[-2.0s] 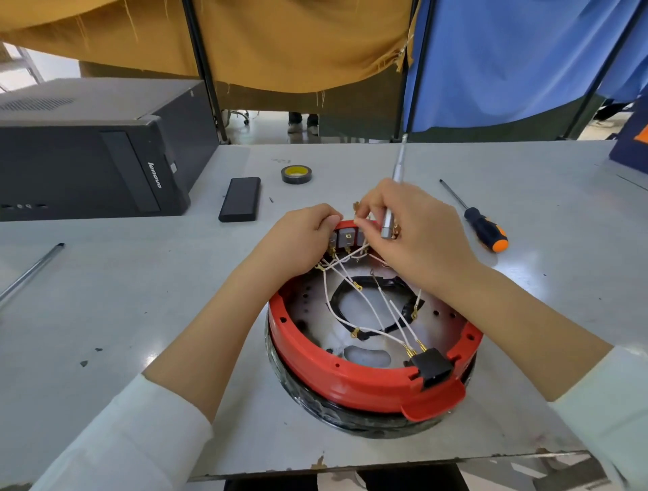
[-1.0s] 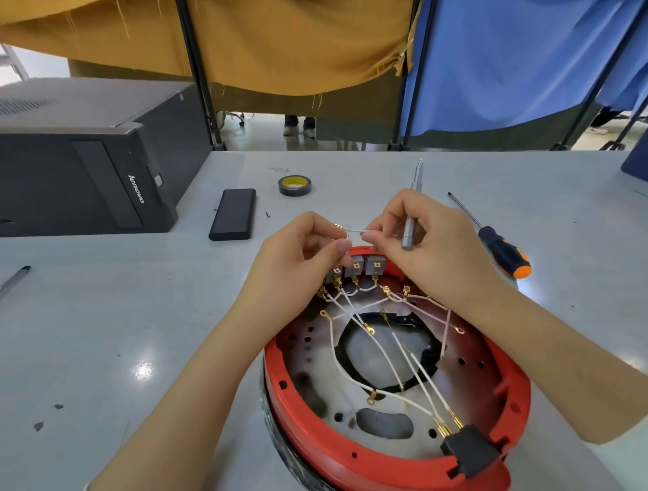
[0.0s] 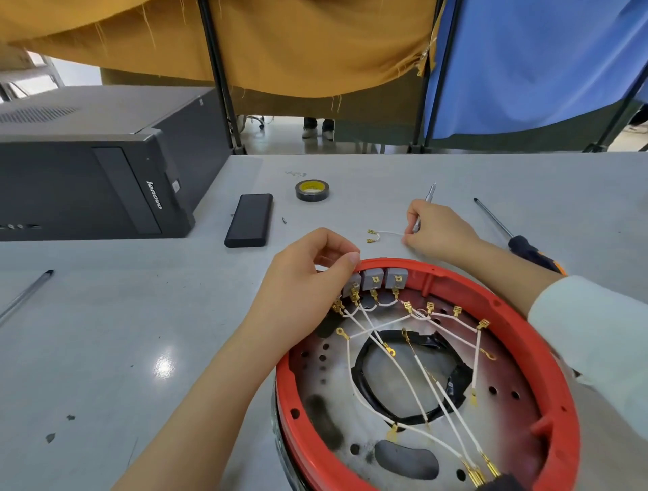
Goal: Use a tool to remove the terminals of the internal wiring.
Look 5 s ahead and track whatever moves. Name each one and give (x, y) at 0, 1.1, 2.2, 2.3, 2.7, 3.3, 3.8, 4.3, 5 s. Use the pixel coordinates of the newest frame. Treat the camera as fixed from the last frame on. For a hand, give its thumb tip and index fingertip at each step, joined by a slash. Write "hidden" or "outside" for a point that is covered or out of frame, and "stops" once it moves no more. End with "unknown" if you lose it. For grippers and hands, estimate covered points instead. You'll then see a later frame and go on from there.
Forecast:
silver precision screwdriver: (425, 206) (388, 255) (381, 250) (384, 252) (383, 249) (381, 247) (386, 256) (374, 269) (388, 262)
round red cooker base: (425, 390) (412, 406) (414, 403) (414, 404) (416, 405) (414, 403) (428, 421) stops
left hand: (354, 250)/(361, 255) (334, 261)/(352, 259) (338, 263)/(354, 261) (338, 263)/(354, 261) (339, 261)/(353, 259) (340, 262)/(353, 259) (354, 266)/(367, 266) (347, 264)/(365, 269) (347, 265)/(368, 267)
right hand: (407, 236)/(413, 229) (380, 223)/(380, 253) (351, 243)/(373, 258) (353, 242)/(374, 257) (353, 241)/(372, 256) (355, 237)/(372, 259) (354, 234)/(378, 264) (347, 249)/(374, 264) (362, 235)/(382, 263)

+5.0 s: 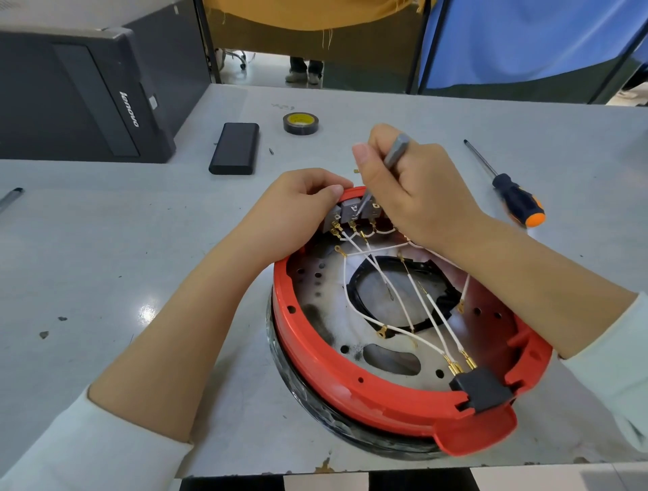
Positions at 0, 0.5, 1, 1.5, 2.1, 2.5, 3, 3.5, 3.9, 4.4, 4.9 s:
silver precision screwdriver: (382, 172) (400, 182) (394, 196) (417, 146) (460, 120) (410, 146) (416, 124) (392, 148) (422, 155) (423, 157) (412, 189)
round red cooker base: (408, 319) (408, 319) (406, 322) (408, 315) (410, 315) (413, 306) (412, 306) (408, 316) (422, 325) (418, 333) (409, 333)
short white wire with brass terminals: (374, 258) (376, 257) (362, 240) (372, 175) (407, 136) (381, 160) (381, 167) stops
left hand: (339, 184)/(359, 187) (339, 181)/(360, 183) (341, 183)/(358, 182) (368, 173)/(370, 180) (346, 168)/(354, 172) (338, 178)/(355, 181) (337, 178)/(356, 180) (328, 178)/(340, 171) (349, 198)/(359, 180) (346, 192)/(367, 193) (342, 189)/(365, 194)
right hand: (358, 142)/(376, 173) (363, 226)/(383, 218) (358, 231)/(383, 219) (362, 183)/(402, 182) (413, 144)/(443, 124) (390, 169)/(397, 158) (383, 114)/(392, 134) (352, 195)/(350, 168) (376, 195)/(397, 190) (422, 115)/(380, 161) (392, 156)/(400, 194)

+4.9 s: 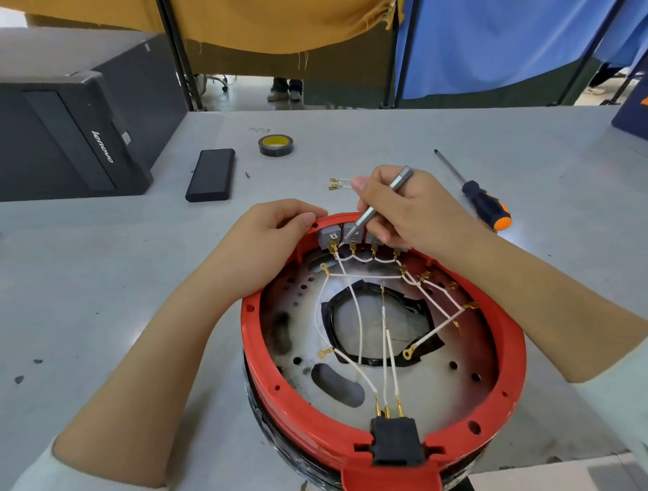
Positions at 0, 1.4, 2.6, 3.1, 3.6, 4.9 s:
silver precision screwdriver: (375, 207) (370, 202) (363, 206) (367, 200) (375, 189) (359, 247)
long white wire with brass terminals: (357, 307) (357, 307) (357, 307) (357, 307) (357, 307) (345, 325)
right hand: (353, 177)/(364, 212) (342, 191)/(362, 206) (336, 196)/(355, 217) (340, 187)/(359, 213) (356, 164)/(372, 192) (316, 277)/(340, 252)

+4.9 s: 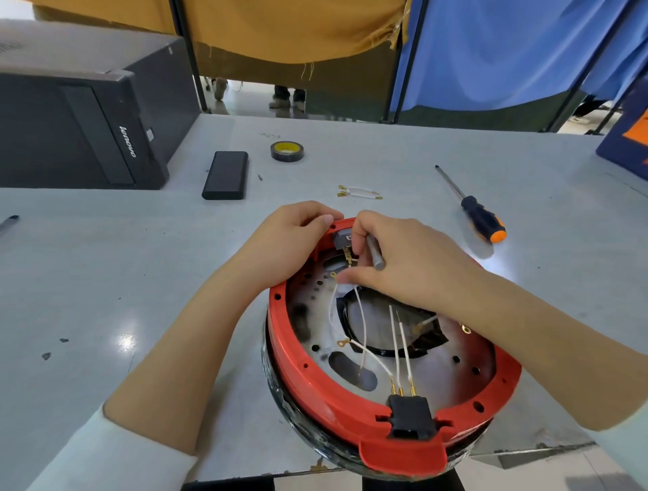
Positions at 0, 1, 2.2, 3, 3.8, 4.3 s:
silver precision screwdriver: (374, 248) (383, 240) (421, 210) (389, 192) (387, 215) (382, 213)
round red cooker base: (392, 344) (393, 344) (393, 340) (408, 315) (400, 335) (406, 332)
long white wire with brass terminals: (362, 316) (361, 258) (363, 200) (354, 203) (345, 203) (345, 203)
left hand: (331, 214)/(350, 217) (329, 214)/(348, 216) (322, 176)/(332, 178) (329, 213)/(342, 215) (320, 215)/(343, 210) (340, 206)/(350, 223)
right hand: (333, 274)/(356, 252) (372, 268)/(372, 243) (385, 223)/(400, 210) (377, 206)/(384, 192) (362, 181)/(351, 229) (350, 197)/(374, 218)

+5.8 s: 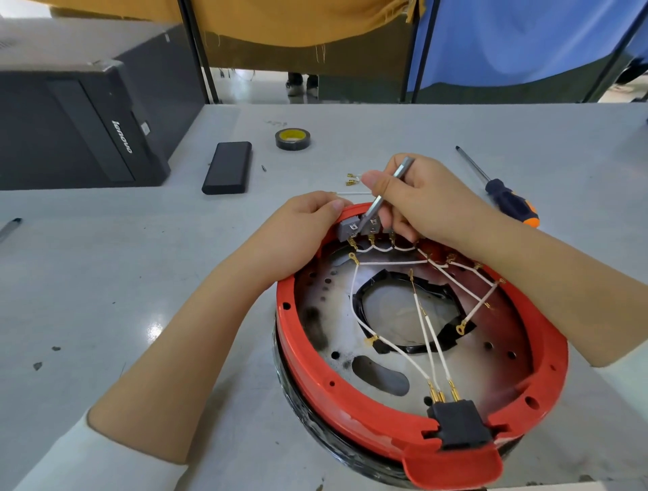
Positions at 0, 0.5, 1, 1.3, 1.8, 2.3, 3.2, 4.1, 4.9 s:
silver precision screwdriver: (382, 197) (379, 202) (385, 199) (384, 197) (383, 195) (378, 194) (382, 194) (416, 186) (403, 204)
left hand: (342, 200)/(360, 212) (340, 199)/(358, 211) (340, 198)/(360, 210) (340, 200)/(359, 211) (343, 200)/(358, 211) (346, 202)/(359, 211) (346, 201)/(357, 211) (336, 202)/(348, 210) (335, 202)/(345, 214)
right hand: (362, 169)/(381, 197) (359, 179)/(376, 205) (358, 185)/(381, 201) (359, 180)/(382, 197) (355, 181)/(376, 205) (352, 176)/(378, 213) (357, 163)/(371, 198) (400, 150)/(425, 180) (376, 178)/(407, 203)

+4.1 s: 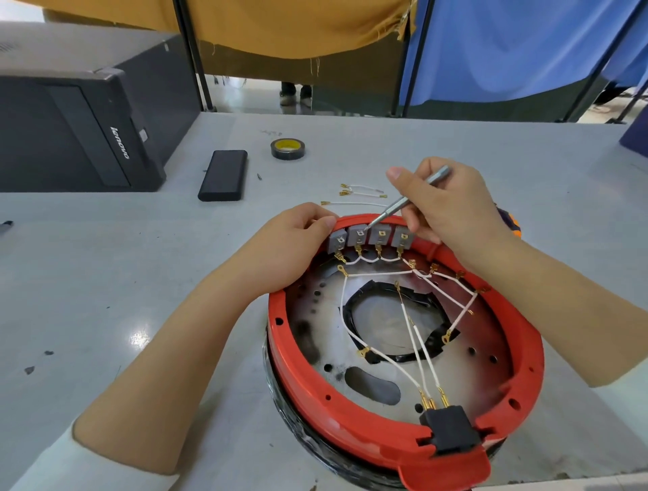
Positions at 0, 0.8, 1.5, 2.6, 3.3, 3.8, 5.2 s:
silver precision screwdriver: (407, 198) (395, 215) (393, 211) (387, 205) (386, 205) (380, 219) (358, 221)
right hand: (393, 164)/(416, 193) (370, 190)/(399, 214) (372, 184)/(396, 208) (365, 181)/(387, 203) (365, 179)/(388, 201) (358, 180)/(391, 212) (332, 193)/(363, 228)

